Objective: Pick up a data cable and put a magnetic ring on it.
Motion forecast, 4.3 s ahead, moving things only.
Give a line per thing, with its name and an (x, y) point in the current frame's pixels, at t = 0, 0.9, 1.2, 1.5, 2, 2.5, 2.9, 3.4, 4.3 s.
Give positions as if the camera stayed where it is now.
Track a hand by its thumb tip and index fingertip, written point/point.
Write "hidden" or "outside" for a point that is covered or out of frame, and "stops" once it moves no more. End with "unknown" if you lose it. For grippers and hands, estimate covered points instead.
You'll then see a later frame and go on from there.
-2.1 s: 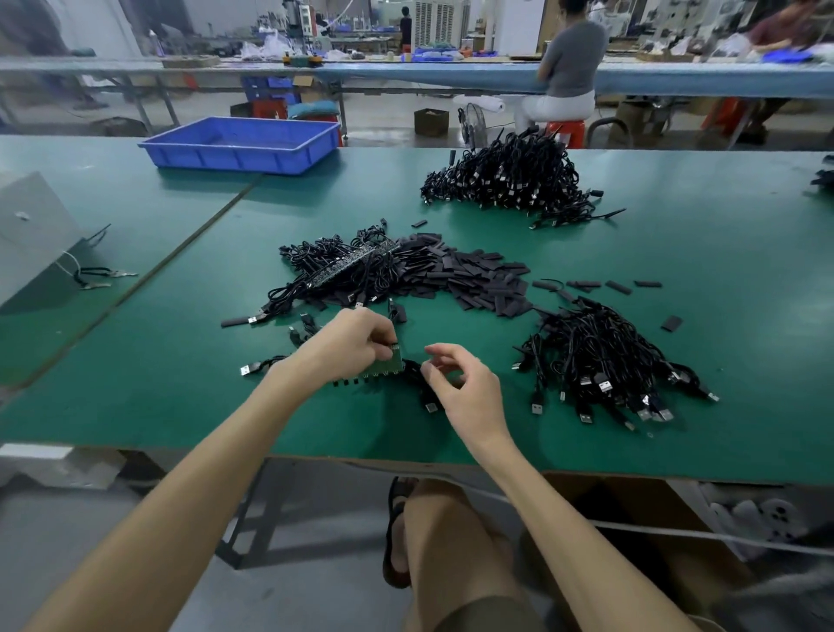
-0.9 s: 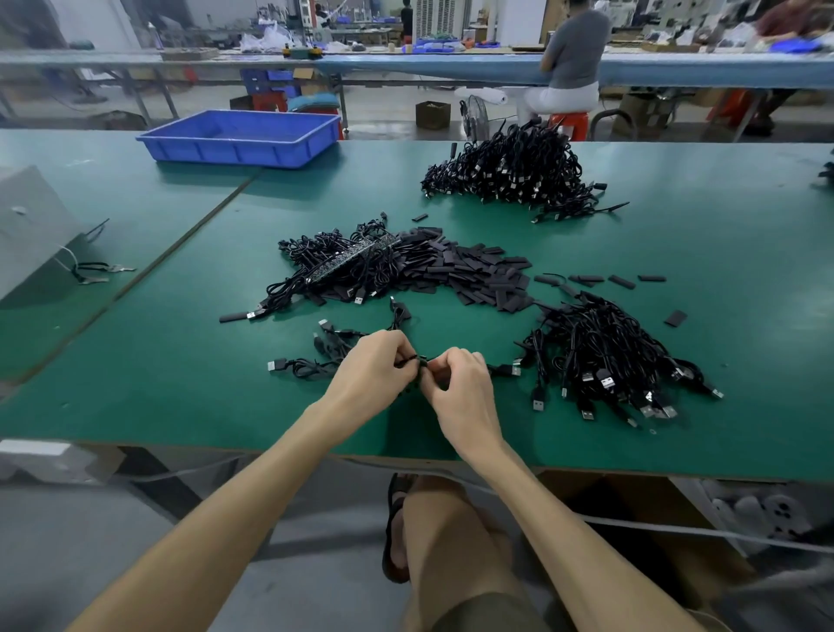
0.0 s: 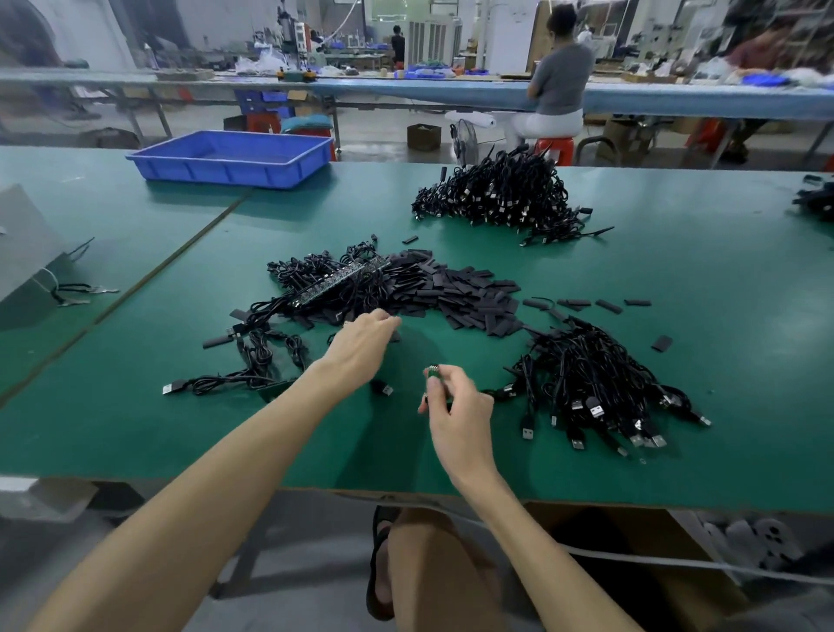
black USB data cable: (480, 394) (493, 402) (493, 404) (492, 404) (490, 406) (486, 406) (487, 405) (484, 404) (448, 405)
flat black magnetic ring sleeve: (394, 335) (417, 370) (414, 392) (409, 397) (394, 374) (393, 382) (396, 381) (401, 396) (392, 400)
left hand: (360, 342)/(394, 328) (406, 375)/(401, 369) (404, 390)/(407, 389) (417, 408)/(414, 401) (390, 376)/(378, 389) (387, 379)/(379, 383) (384, 379)/(385, 379) (381, 390)/(401, 389) (382, 402)/(379, 411)
right hand: (434, 374)/(424, 377) (434, 367)/(434, 385) (424, 376)/(427, 392) (420, 384)/(424, 386) (425, 381)/(422, 383) (416, 387)/(417, 393) (420, 385)/(422, 392) (407, 393)/(417, 391) (406, 397)/(407, 399)

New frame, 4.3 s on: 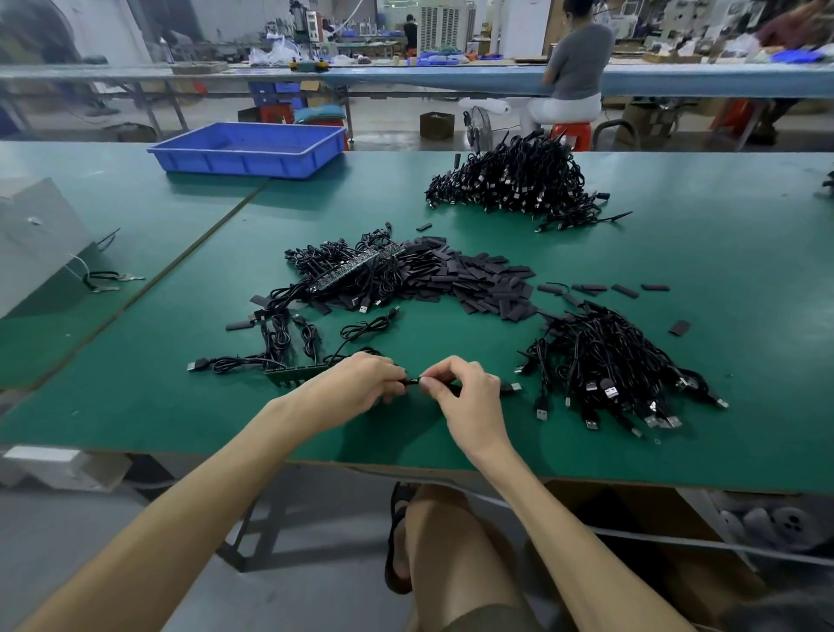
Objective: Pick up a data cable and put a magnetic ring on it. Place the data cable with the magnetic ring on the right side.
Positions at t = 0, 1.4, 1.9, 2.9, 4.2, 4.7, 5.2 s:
black USB data cable: (463, 387) (465, 394) (467, 393) (447, 410) (470, 292) (578, 344) hidden
flat black magnetic ring sleeve: (408, 381) (409, 388) (409, 391) (400, 377) (473, 214) hidden hidden
left hand: (398, 384)/(395, 393) (404, 392)/(421, 385) (407, 395)/(418, 389) (392, 364)/(407, 370) (466, 269)/(465, 277) (592, 348)/(565, 350) (474, 313)/(484, 309)
right hand: (421, 378)/(423, 381) (414, 380)/(424, 382) (412, 382)/(421, 384) (412, 379)/(415, 382) (404, 386)/(435, 355) (410, 383)/(433, 360) (419, 384)/(428, 374)

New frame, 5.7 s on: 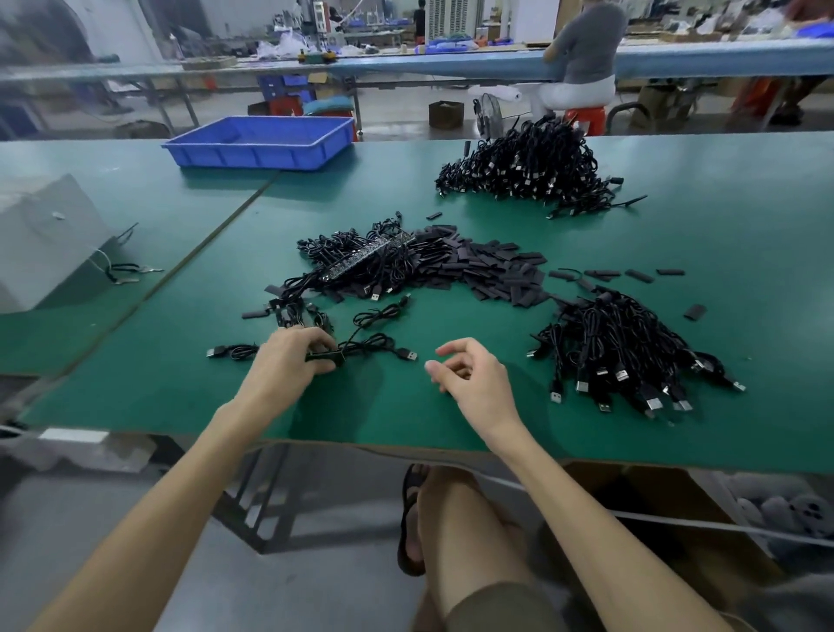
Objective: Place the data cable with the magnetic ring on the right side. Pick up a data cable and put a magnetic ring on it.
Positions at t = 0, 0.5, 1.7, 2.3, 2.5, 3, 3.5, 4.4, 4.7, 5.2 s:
green circuit board panel with attached black cables: (297, 341) (401, 377) (284, 352) (308, 346) stops
black USB data cable: (380, 314) (403, 328) (439, 333) (437, 367) (438, 371) (439, 371) (440, 373) (446, 377) stops
black USB data cable: (371, 345) (457, 349) (386, 353) (385, 348) (385, 348) hidden hidden hidden hidden hidden
flat black magnetic ring sleeve: hidden hidden hidden hidden hidden hidden (452, 338) (443, 338) (442, 337) (435, 346)
left hand: (334, 368)/(334, 348) (420, 385)/(416, 372) (340, 357)/(335, 356) (403, 285)/(412, 281) (427, 264)/(441, 249) (452, 269)/(451, 269) (440, 335)/(446, 335) (426, 351)/(432, 344) (421, 350)/(431, 338) (401, 344)/(440, 325)
right hand: (429, 362)/(438, 357) (428, 370)/(426, 369) (489, 335)/(486, 333) (488, 336)/(479, 335) (481, 333)/(464, 336) (474, 331)/(458, 344) (470, 334)/(466, 342) (473, 337)/(471, 351) (468, 337)/(465, 357) (456, 342)/(458, 367)

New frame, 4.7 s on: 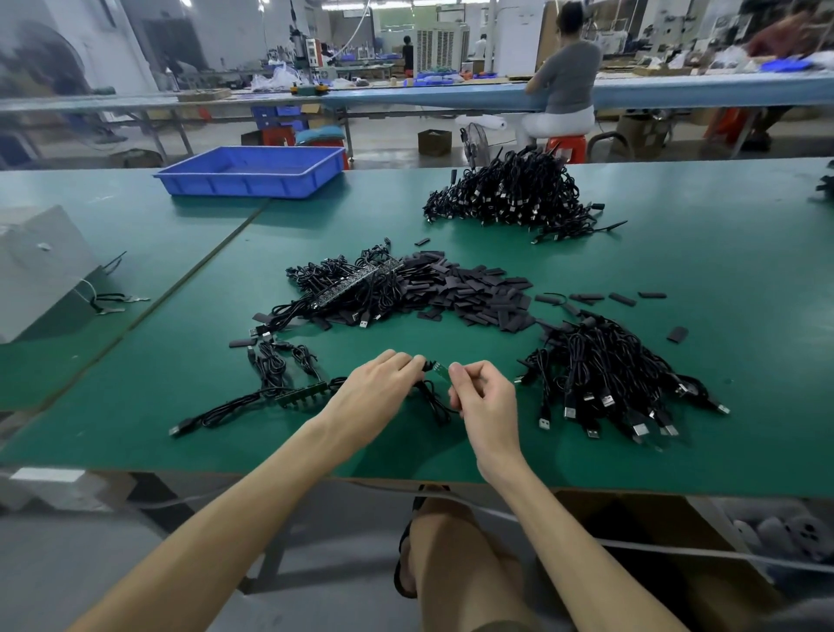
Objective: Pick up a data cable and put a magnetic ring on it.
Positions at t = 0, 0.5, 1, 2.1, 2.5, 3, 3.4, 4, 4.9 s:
black USB data cable: (435, 404) (435, 405) (433, 406) (438, 413) (435, 408) (433, 414) (434, 412) (443, 420) (451, 424)
flat black magnetic ring sleeve: (429, 365) (422, 375) (421, 380) (437, 383) (431, 384) (429, 381) (424, 379) (411, 392) (406, 380)
left hand: (408, 378)/(418, 366) (387, 374)/(427, 353) (381, 376)/(423, 366) (408, 389)/(438, 378) (392, 389)/(430, 372) (395, 387)/(426, 385) (416, 378)/(429, 374) (403, 382)/(416, 382) (425, 392)/(433, 377)
right hand: (455, 365)/(452, 385) (443, 370)/(445, 395) (442, 373)/(441, 398) (448, 373)/(450, 381) (439, 369)/(438, 381) (434, 372)/(432, 379) (438, 373)/(437, 378) (423, 385)/(422, 390) (433, 377)/(430, 383)

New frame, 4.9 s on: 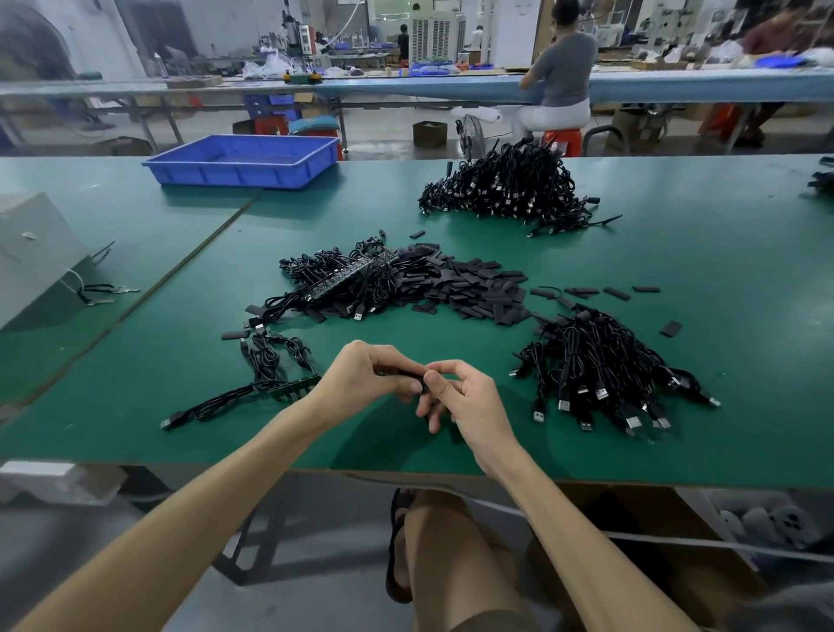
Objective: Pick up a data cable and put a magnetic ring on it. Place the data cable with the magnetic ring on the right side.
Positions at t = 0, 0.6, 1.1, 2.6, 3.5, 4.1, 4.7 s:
green circuit board panel with attached black cables: (291, 386) (291, 386) (291, 386) (291, 386) (376, 406) (387, 410) (392, 412)
black USB data cable: (446, 417) (418, 394) (434, 382) (567, 335) hidden hidden hidden
black USB data cable: hidden hidden hidden (360, 376) (458, 382) (459, 374) (460, 372)
flat black magnetic ring sleeve: (401, 373) (422, 350) (459, 329) hidden hidden hidden hidden
left hand: (420, 384)/(428, 370) (417, 338)/(417, 330) (430, 376)/(442, 365) (563, 317)/(560, 318) (390, 402)/(380, 400) (402, 393)/(401, 396) (404, 390)/(402, 399)
right hand: (428, 369)/(425, 375) (422, 372)/(413, 381) (452, 357)/(436, 368) (446, 373)/(440, 370) (410, 387)/(409, 382) (409, 399)/(413, 394) (412, 400)/(421, 399)

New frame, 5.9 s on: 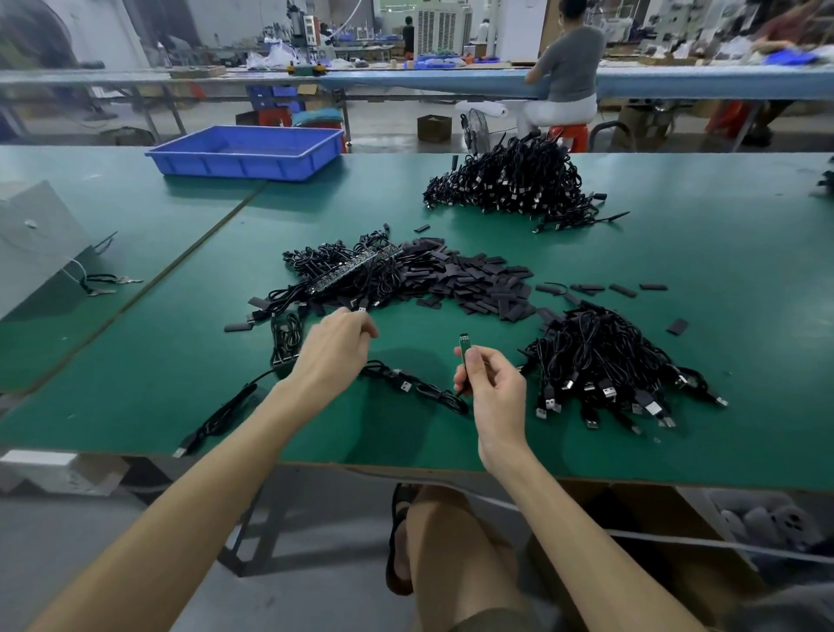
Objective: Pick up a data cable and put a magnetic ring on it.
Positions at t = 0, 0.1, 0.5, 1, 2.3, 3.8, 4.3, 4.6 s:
flat black magnetic ring sleeve: hidden hidden hidden (434, 297) (426, 352) (441, 362) (436, 367) (431, 372)
left hand: (359, 329)/(373, 332) (379, 322)/(392, 325) (438, 293)/(423, 298) (440, 297)/(432, 299) (402, 357)/(421, 353) (427, 362)/(439, 354) (428, 371)/(442, 362) (427, 368)/(443, 367)
right hand: (473, 350)/(456, 354) (471, 350)/(453, 354) (462, 359)/(441, 361) (459, 354)/(445, 351) (448, 365)/(452, 375) (455, 356)/(451, 366) (444, 363)/(447, 374) (437, 364)/(451, 368)

